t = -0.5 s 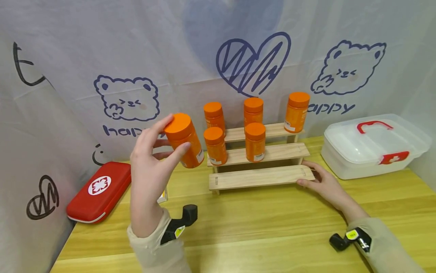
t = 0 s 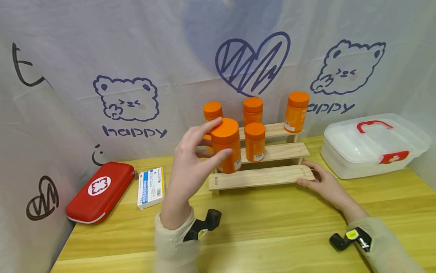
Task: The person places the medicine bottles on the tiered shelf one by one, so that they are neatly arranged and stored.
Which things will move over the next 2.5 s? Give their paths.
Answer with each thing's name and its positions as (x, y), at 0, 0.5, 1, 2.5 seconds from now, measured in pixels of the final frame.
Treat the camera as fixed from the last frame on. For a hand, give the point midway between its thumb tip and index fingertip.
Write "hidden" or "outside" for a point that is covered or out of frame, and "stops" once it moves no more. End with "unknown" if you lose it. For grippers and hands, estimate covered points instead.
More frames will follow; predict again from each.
orange medicine bottle: (226, 145) (281, 159) (312, 149) (299, 138)
left hand: (225, 135) (280, 150) (309, 140) (273, 163)

